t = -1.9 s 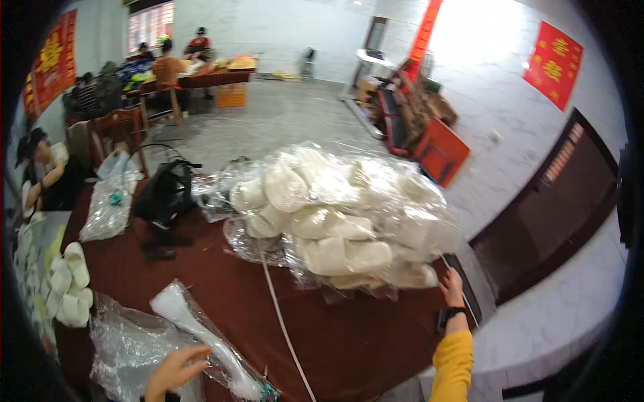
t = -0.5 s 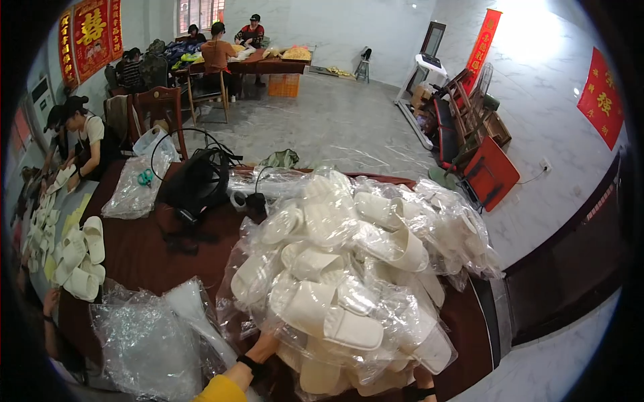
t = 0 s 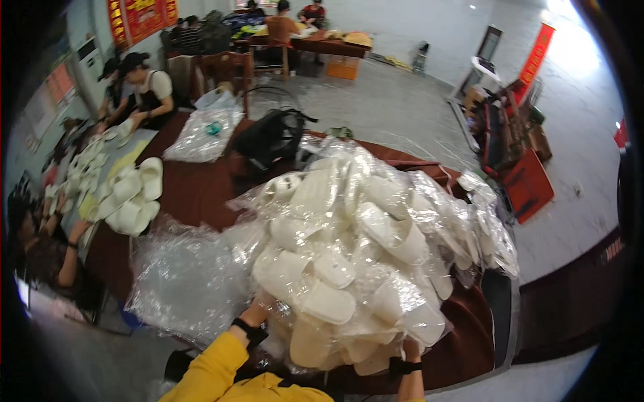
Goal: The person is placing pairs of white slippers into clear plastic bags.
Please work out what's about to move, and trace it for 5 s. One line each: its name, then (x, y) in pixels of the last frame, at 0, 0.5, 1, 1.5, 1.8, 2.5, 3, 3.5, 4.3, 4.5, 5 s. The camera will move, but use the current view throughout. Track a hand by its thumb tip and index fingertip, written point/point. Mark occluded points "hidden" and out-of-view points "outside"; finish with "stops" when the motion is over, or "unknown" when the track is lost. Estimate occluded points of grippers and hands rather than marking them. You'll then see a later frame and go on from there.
bundle of bagged white slippers: (347, 271) (322, 265) stops
clear plastic bag: hidden hidden (243, 210) (206, 211) (142, 234) (172, 244) (86, 166) (125, 224) (193, 285) stops
pair of white slippers: hidden hidden (240, 213) (227, 222) (163, 241) (202, 245) (114, 245) (117, 240) stops
clear plastic bag: hidden hidden hidden hidden hidden hidden hidden hidden (284, 283) (284, 283) (172, 223)
pair of white slippers: hidden hidden hidden hidden hidden hidden hidden hidden (298, 285) (298, 285) (219, 230)
left hand: (287, 281)/(293, 276) (196, 318)/(191, 300) (210, 342)/(214, 316) (184, 334)/(192, 323) (176, 328)/(183, 309) (168, 319)/(171, 294) (171, 318)/(173, 295) (137, 254)/(143, 251) (165, 321)/(175, 296) (174, 320)/(184, 295) (179, 309)/(185, 288)
right hand: (411, 311)/(417, 300) (455, 335)/(466, 323) (243, 242)/(240, 218) (215, 193)/(221, 195) (160, 212)/(164, 209) (181, 204)/(188, 205) (76, 123)/(79, 119) (135, 232)/(153, 203) (214, 311)/(217, 287) (234, 300)/(239, 281) (159, 259)/(161, 237)

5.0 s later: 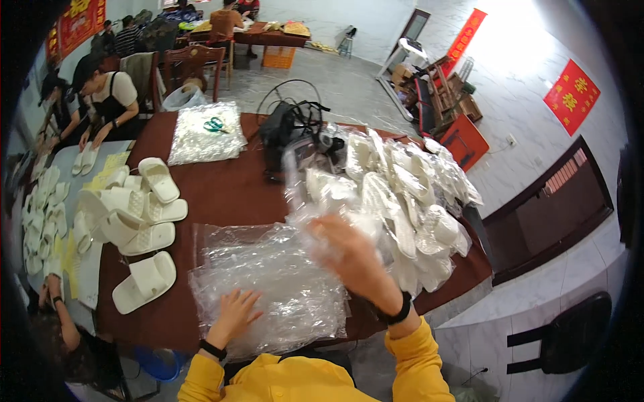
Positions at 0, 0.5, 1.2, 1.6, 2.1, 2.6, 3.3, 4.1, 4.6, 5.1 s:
clear plastic bag: (327, 206) (262, 259) (77, 182) (176, 169) (267, 290) (260, 303) stops
pair of white slippers: (337, 206) (275, 257) (136, 205) (123, 208) (123, 208) (123, 208) (123, 208) (123, 208) (123, 208) hidden
clear plastic bag: hidden (380, 211) (380, 211) (380, 211) (380, 211) (380, 211) (294, 248) (265, 254) (78, 167) (67, 164)
pair of white slippers: hidden (382, 210) (382, 210) (382, 210) (382, 210) (382, 210) (296, 253) (268, 248) (93, 189) (106, 244)
left hand: (262, 321)/(259, 296) (257, 315)/(252, 299) (266, 315)/(264, 292) (264, 314)/(260, 288) (192, 285)/(196, 279) (273, 332)/(271, 305) (269, 316)/(266, 293) (209, 270)/(227, 274) (53, 134)/(59, 128) (29, 141)/(29, 132)
right hand: (322, 249)/(319, 225) (316, 241)/(322, 239) (115, 118)/(122, 126) (287, 124)/(274, 132) (325, 264)/(320, 256) (344, 243)/(351, 223) (341, 230)/(337, 184) (302, 183)/(295, 184) (291, 262)/(283, 249) (290, 337)/(279, 312)

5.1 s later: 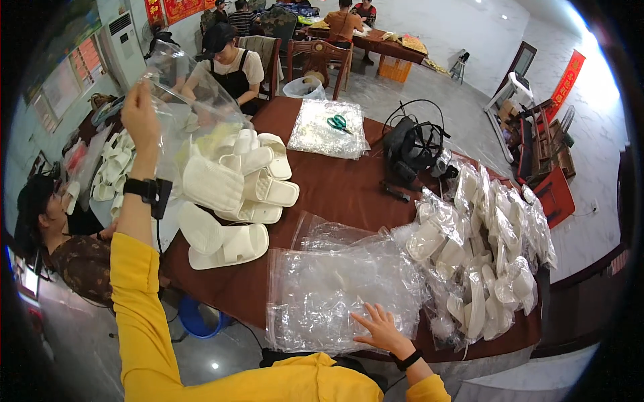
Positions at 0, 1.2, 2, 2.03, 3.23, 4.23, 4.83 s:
clear plastic bag: (191, 116) (348, 290) stops
pair of white slippers: (209, 201) (222, 210) (222, 210) (222, 210) hidden hidden hidden
clear plastic bag: (433, 239) (433, 239) (440, 231) (441, 232) (274, 114) (251, 150) (244, 174)
pair of white slippers: (433, 243) (433, 243) (441, 237) (442, 237) (280, 129) (247, 167) (231, 187)
left hand: (150, 81)/(151, 73) (349, 322)/(356, 296) (341, 334)/(350, 303) (341, 335)/(350, 304) (353, 329)/(360, 299) (234, 189)/(233, 186) (236, 200)/(219, 187)
right hand: (354, 341)/(354, 315) (394, 313)/(402, 286) (410, 231)/(412, 228) (412, 232)/(414, 229) (314, 102)/(321, 108) (279, 125)/(282, 112) (277, 158)/(278, 145)

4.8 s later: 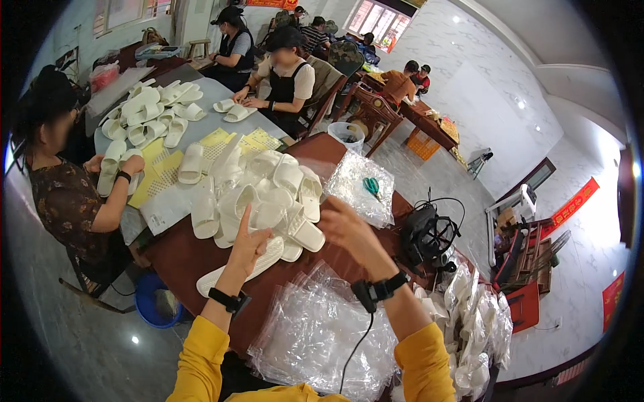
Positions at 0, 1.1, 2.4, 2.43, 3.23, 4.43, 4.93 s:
clear plastic bag: (287, 206) (269, 229) (329, 340) stops
clear plastic bag: hidden (428, 321) (428, 321) (428, 321) (420, 322) (333, 325) (269, 209)
pair of white slippers: hidden (427, 322) (427, 322) (427, 322) (416, 321) (325, 337) (278, 227)
left hand: (270, 228)/(251, 204) (252, 282)/(267, 273) (292, 348)/(304, 325) (291, 345)/(300, 321) (333, 381)/(357, 361) (295, 327)/(313, 317) (226, 218)/(237, 203)
right hand: (337, 211)/(335, 196) (311, 229)/(320, 213) (359, 369)/(370, 346) (357, 370)/(370, 348) (424, 324)/(431, 316) (411, 330)/(432, 287) (349, 239)/(350, 217)

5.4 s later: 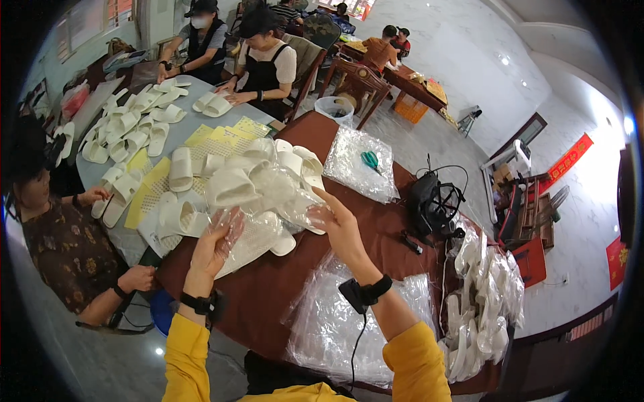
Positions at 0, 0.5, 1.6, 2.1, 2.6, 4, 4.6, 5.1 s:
clear plastic bag: (272, 201) (362, 301) (356, 320) stops
clear plastic bag: (460, 348) (460, 348) (460, 348) (459, 335) (456, 330) (278, 163) (321, 156) (427, 241)
pair of white slippers: (460, 348) (460, 348) (460, 348) (452, 334) (444, 328) (281, 171) (295, 190) (290, 241)
left hand: (227, 226)/(229, 211) (362, 385)/(369, 378) (366, 355)/(377, 327) (367, 354)/(377, 327) (369, 355)/(379, 329) (378, 356)/(388, 332) (374, 353)/(384, 330) (375, 349)/(384, 326)
right hand: (324, 215)/(317, 192) (443, 298)/(430, 289) (447, 365)/(449, 370) (450, 357)/(451, 353) (448, 342)/(448, 339) (293, 120)/(286, 125) (375, 114)/(354, 100) (480, 237)/(471, 220)

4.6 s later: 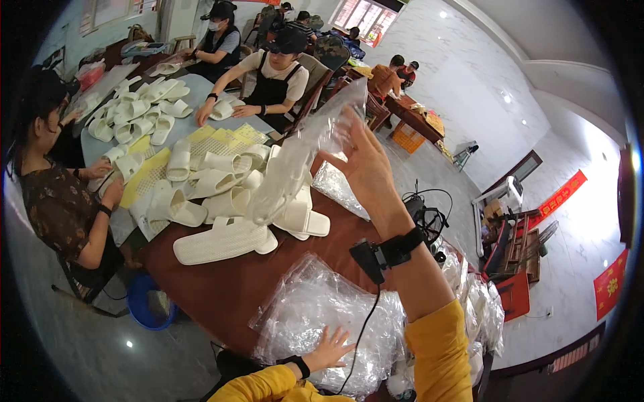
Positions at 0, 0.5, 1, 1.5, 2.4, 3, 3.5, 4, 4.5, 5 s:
clear plastic bag: (307, 156) (388, 230) (345, 333) (325, 345) (325, 345) (325, 345) (325, 345) (325, 345) (325, 345) hidden
pair of white slippers: (282, 191) (271, 240) stops
clear plastic bag: hidden hidden (423, 362) (423, 362) (465, 344) (394, 302) (340, 247) (271, 181) (265, 176) (370, 278)
pair of white slippers: hidden hidden (422, 362) (422, 362) (459, 342) (385, 299) (334, 244) (268, 187) (245, 181) (279, 180)
left hand: (343, 365)/(355, 343) (344, 361)/(355, 339) (310, 314)/(312, 295) (323, 348)/(342, 329) (322, 351)/(339, 326) (336, 320)/(338, 290) (248, 259)/(265, 240) (240, 213)/(264, 214) (247, 221)/(261, 214) (270, 281)/(275, 265)
right hand: (359, 122)/(343, 109) (453, 247)/(444, 230) (378, 346)/(398, 328) (378, 353)/(391, 339) (476, 356)/(472, 357) (440, 304)/(422, 299) (398, 229)/(372, 232) (300, 157)/(291, 170) (323, 155)/(306, 156) (418, 305)/(407, 297)

